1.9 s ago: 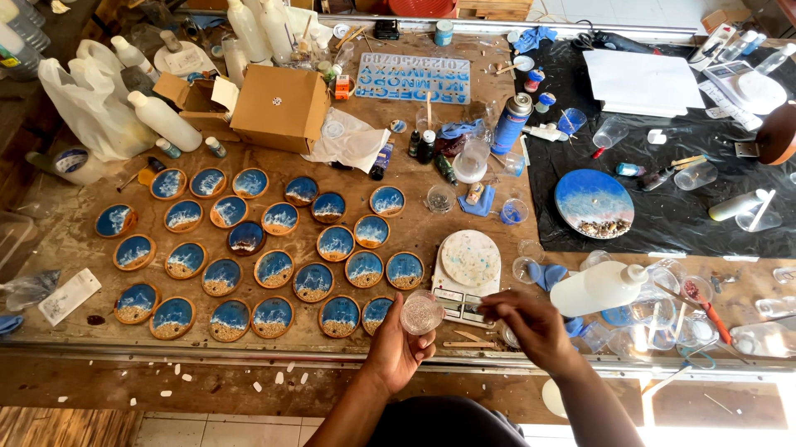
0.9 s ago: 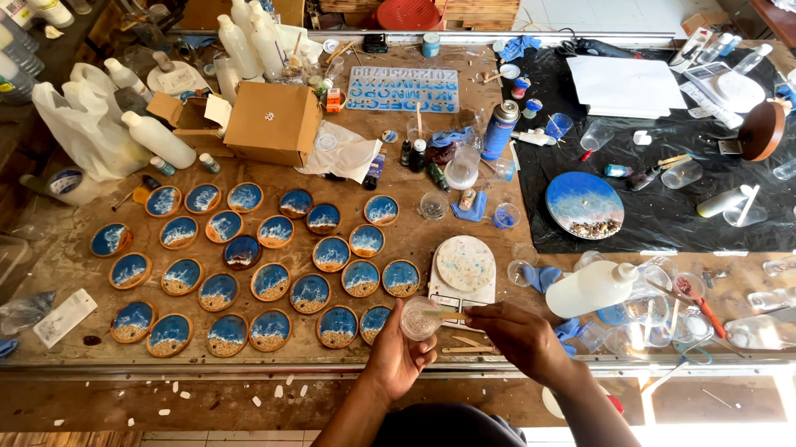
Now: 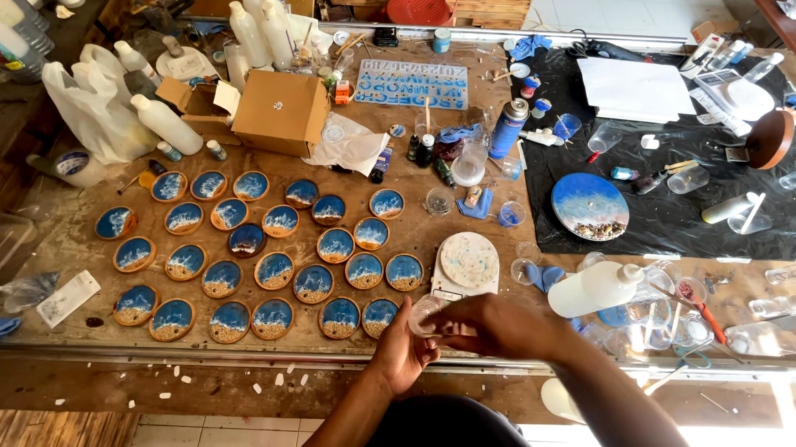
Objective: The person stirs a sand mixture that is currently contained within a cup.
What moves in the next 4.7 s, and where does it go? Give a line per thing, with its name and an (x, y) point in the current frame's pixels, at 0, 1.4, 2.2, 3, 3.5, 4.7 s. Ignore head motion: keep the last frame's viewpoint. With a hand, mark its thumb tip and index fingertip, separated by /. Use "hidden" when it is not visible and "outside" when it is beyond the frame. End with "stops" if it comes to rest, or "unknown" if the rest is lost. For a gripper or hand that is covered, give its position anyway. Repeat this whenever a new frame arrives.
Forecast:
small clear plastic mixing cup: (428, 317) (425, 324) (422, 329) (429, 325) (428, 324) (396, 338)
wooden stirring stick: (434, 325) hidden (433, 322) (443, 325) (440, 318) (394, 330)
left hand: (410, 296)/(438, 305) (408, 298)/(425, 326) (404, 302)/(426, 325) (418, 307)/(437, 316) (411, 306)/(438, 312) (378, 317)/(401, 328)
right hand: (443, 336)/(432, 332) (430, 316)/(431, 319) (437, 319)/(439, 323) (443, 319)/(448, 323) (445, 300)/(448, 308) (399, 323)/(398, 324)

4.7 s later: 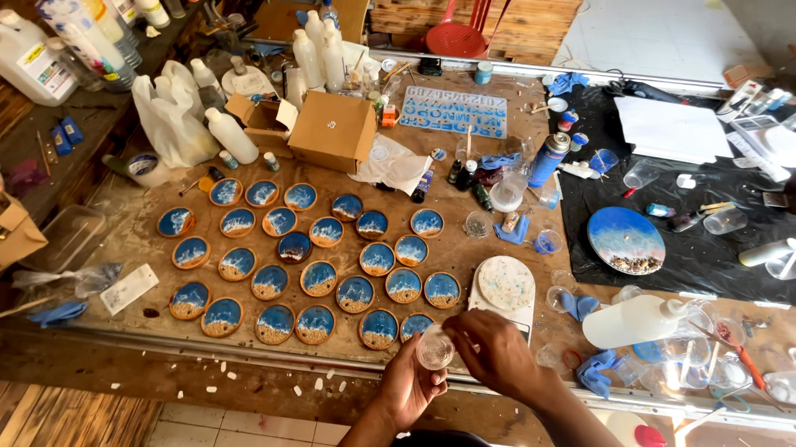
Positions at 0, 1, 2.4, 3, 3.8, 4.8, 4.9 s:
small clear plastic mixing cup: (435, 349) (389, 340) (392, 324) (394, 330) (381, 324) (381, 324) (379, 330)
wooden stirring stick: (444, 340) (382, 329) hidden (392, 328) (373, 327) stops
left hand: (419, 327)/(441, 340) (379, 323)/(398, 332) (374, 300)/(401, 320) (375, 304)/(404, 321) (362, 298)/(392, 318) stops
right hand: (449, 334)/(447, 334) (393, 329)/(389, 334) (388, 317)/(385, 318) (396, 317)/(396, 326) (378, 318)/(377, 324) (370, 313)/(371, 316) (375, 313)/(380, 323)

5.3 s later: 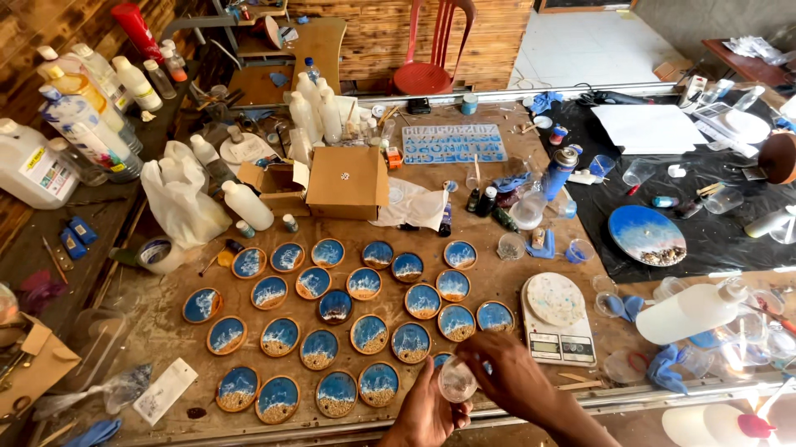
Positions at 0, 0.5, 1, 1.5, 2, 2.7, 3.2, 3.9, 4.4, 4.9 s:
small clear plastic mixing cup: (456, 380) (463, 396) (480, 415) (504, 416) (523, 401) (536, 373) (548, 369) (537, 370) (525, 375) (504, 380)
wooden stirring stick: (458, 366) (469, 384) (495, 410) (525, 410) (552, 404) (567, 382) (578, 366) (565, 361) (558, 382) (528, 388)
left hand: (428, 355)/(465, 370) (433, 368)/(474, 381) (452, 384)/(490, 402) (477, 382)/(515, 405) (494, 369)/(533, 391) (507, 352)/(545, 362) (517, 349)/(553, 354) (502, 352)/(541, 354) (491, 356)/(529, 361) (471, 360)/(509, 365)
right hand: (462, 356)/(463, 365) (473, 376)/(472, 380) (496, 401)/(496, 407) (531, 405)/(524, 408) (556, 390)/(549, 395) (571, 367)/(561, 371) (580, 356)/(572, 360) (577, 351)/(566, 353) (564, 366)/(557, 372) (530, 374)/(527, 376)

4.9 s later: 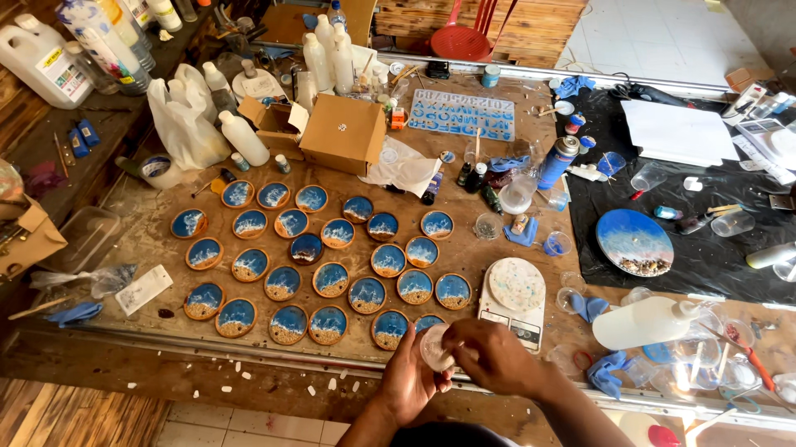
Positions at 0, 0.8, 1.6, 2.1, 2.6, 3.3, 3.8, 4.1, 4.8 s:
small clear plastic mixing cup: (438, 348) (405, 356) (409, 346) (406, 343) (410, 352) (464, 371) (490, 375) (491, 374) (493, 363)
wooden stirring stick: (445, 355) (404, 363) (410, 341) (400, 319) (402, 345) (475, 357) (494, 382) (500, 382) (516, 354)
left hand: (412, 323)/(447, 336) (381, 327)/(416, 340) (389, 316)/(420, 336) (385, 314)/(415, 333) (392, 320)/(425, 340) (443, 335)/(474, 359) (469, 340)/(502, 368) (470, 340)/(504, 364) (467, 331)/(499, 354)
right hand: (450, 342)/(448, 345) (414, 353)/(410, 356) (413, 335)/(417, 342) (409, 323)/(405, 325) (407, 345)/(405, 348) (481, 360)/(479, 361) (505, 376)/(508, 384) (511, 372)/(508, 377) (521, 353)/(516, 354)

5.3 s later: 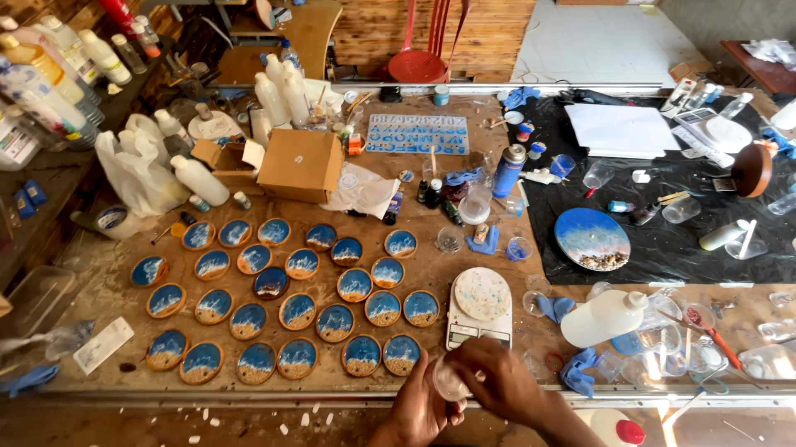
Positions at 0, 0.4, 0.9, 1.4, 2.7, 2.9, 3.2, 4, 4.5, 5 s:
small clear plastic mixing cup: (451, 377) (427, 379) (394, 387) (390, 380) (371, 371) stops
wooden stirring stick: (449, 367) (430, 371) (388, 372) (382, 369) (356, 351) (354, 366) (359, 362) (362, 354) (359, 367) (356, 379)
left hand: (423, 349)/(461, 364) (397, 354)/(437, 367) (363, 358)/(402, 371) (361, 353)/(396, 369) (345, 342)/(382, 356) (343, 341)/(382, 356) (346, 340)/(385, 350) (343, 338)/(378, 354) (347, 341)/(380, 356) (350, 341)/(383, 359)
right hand: (454, 368)/(451, 368) (437, 368)/(437, 372) (393, 368)/(392, 372) (390, 368)/(390, 373) (365, 358)/(362, 360) (359, 367)/(363, 369) (366, 362)/(364, 362) (369, 362)/(367, 365) (343, 379)/(351, 385) (367, 369)/(365, 376)

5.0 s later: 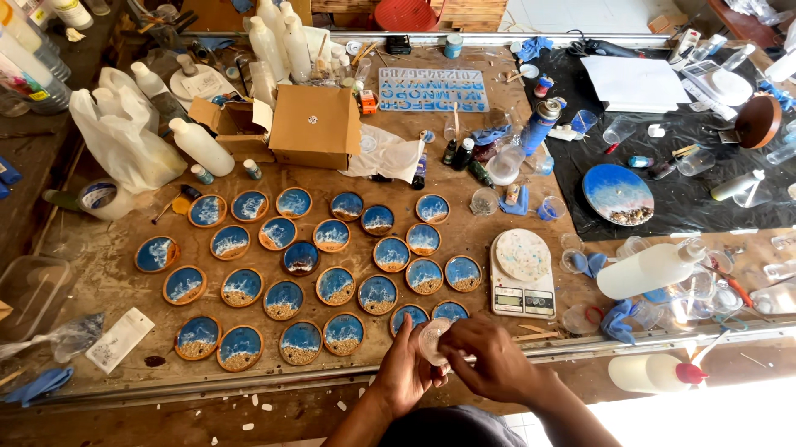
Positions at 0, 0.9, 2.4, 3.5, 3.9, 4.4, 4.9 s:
small clear plastic mixing cup: (435, 341) (466, 345) (535, 338) (527, 346) (527, 344) (520, 338) (514, 332)
wooden stirring stick: (440, 354) (483, 334) (579, 335) (560, 334) (570, 344) (558, 333) (542, 317)
left hand: (407, 314)/(443, 329) (436, 315)/(473, 329) (503, 310)/(540, 325) (495, 315)/(534, 331) (493, 313)/(532, 326) (487, 312)/(526, 324) (480, 309)/(517, 318)
right hand: (451, 343)/(449, 349) (487, 338)/(483, 338) (583, 326)/(579, 332) (567, 326)/(565, 331) (574, 333)/(564, 340) (563, 325)/(555, 332) (559, 316)/(547, 321)

